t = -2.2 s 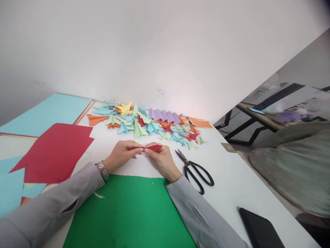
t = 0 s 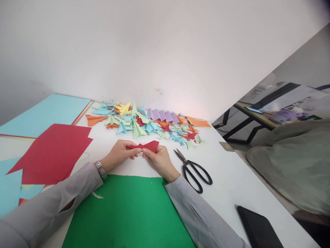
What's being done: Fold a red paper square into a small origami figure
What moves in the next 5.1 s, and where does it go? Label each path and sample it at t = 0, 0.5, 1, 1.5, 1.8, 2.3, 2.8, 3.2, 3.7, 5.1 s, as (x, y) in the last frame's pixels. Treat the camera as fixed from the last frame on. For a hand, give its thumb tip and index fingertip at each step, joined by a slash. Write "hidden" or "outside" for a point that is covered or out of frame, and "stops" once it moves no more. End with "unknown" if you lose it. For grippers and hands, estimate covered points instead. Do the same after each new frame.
red folded origami paper: (148, 147) (147, 147) (145, 141) (143, 140) (145, 138) (141, 142) (143, 149) (142, 144) (147, 139) (145, 143)
left hand: (143, 150)/(141, 153) (144, 149)/(138, 152) (141, 145)/(136, 150) (138, 141)/(134, 146) (141, 145)/(138, 149) (138, 146)/(136, 135) (138, 151)/(135, 146) (139, 148)/(138, 146) (144, 144)/(141, 143) (138, 143)/(135, 144)
right hand: (142, 148)/(143, 152) (141, 149)/(142, 155) (146, 143)/(150, 154) (155, 138)/(153, 143) (150, 142)/(154, 128) (139, 149)/(141, 146) (137, 151)/(137, 150) (137, 147)/(136, 148) (142, 143)/(143, 142) (137, 143)/(137, 146)

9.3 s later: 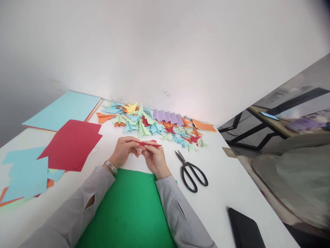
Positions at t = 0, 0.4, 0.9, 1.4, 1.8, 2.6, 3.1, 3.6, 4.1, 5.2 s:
left hand: (140, 144)/(141, 143) (139, 143)/(143, 142) (138, 143)/(143, 142) (135, 141)/(142, 140) (138, 141)/(141, 140) (134, 139)/(140, 138) (144, 144)/(144, 143) (141, 140)/(142, 137) stops
right hand: (144, 145)/(144, 142) (145, 145)/(147, 142) (145, 145)/(146, 142) (146, 145)/(147, 141) (146, 144)/(147, 141) (146, 144)/(148, 141) (146, 145)/(146, 142) (144, 145)/(144, 142) (141, 146)/(141, 143) (142, 144)/(150, 132)

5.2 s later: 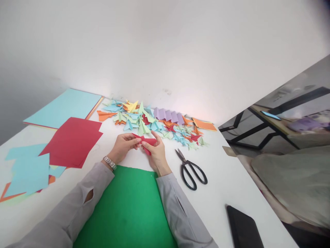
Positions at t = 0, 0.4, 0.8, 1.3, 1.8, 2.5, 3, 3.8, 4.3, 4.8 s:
red folded origami paper: (147, 143) (144, 147) (142, 151) (141, 152) (142, 153) (145, 151) stops
right hand: (142, 142)/(151, 130) (145, 139)/(143, 140) (139, 145)/(139, 145) (137, 147)/(139, 149) (137, 148)/(140, 150) (140, 146)/(140, 147) stops

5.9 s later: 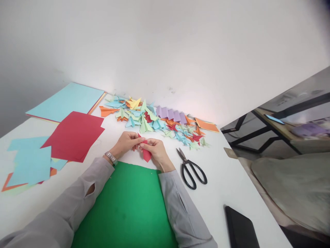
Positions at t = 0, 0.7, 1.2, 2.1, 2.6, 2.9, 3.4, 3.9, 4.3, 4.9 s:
left hand: (147, 139)/(140, 144) (148, 139)/(140, 144) (145, 133)/(140, 144) (140, 135)/(140, 137) (140, 136)/(139, 137) (138, 136)/(137, 137) (139, 133)/(138, 138) (142, 133)/(138, 140) (140, 131)/(137, 140) (143, 133)/(138, 140)

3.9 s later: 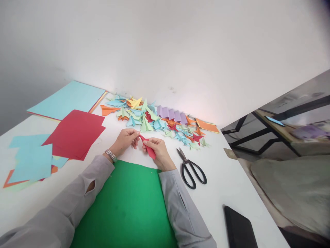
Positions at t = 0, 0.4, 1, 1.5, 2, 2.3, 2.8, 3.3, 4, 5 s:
red folded origami paper: (148, 149) (148, 148) (148, 149) (148, 149) (148, 149) (149, 150) (148, 150) (148, 147) (147, 135) (152, 135)
left hand: (142, 132)/(139, 139) (141, 131)/(137, 139) (144, 132)/(138, 139) (140, 131)/(137, 139) (139, 126)/(138, 136) (148, 137)/(140, 142) (146, 134)/(140, 142) (147, 136)/(139, 141) (142, 130)/(138, 136) (148, 135)/(142, 142)
right hand: (143, 142)/(144, 144) (142, 141)/(143, 144) (142, 142)/(144, 144) (141, 143)/(143, 145) (142, 142)/(143, 144) (142, 142)/(143, 145) (142, 142)/(144, 143) (145, 138)/(142, 142) (151, 138)/(147, 134) (144, 139)/(144, 139)

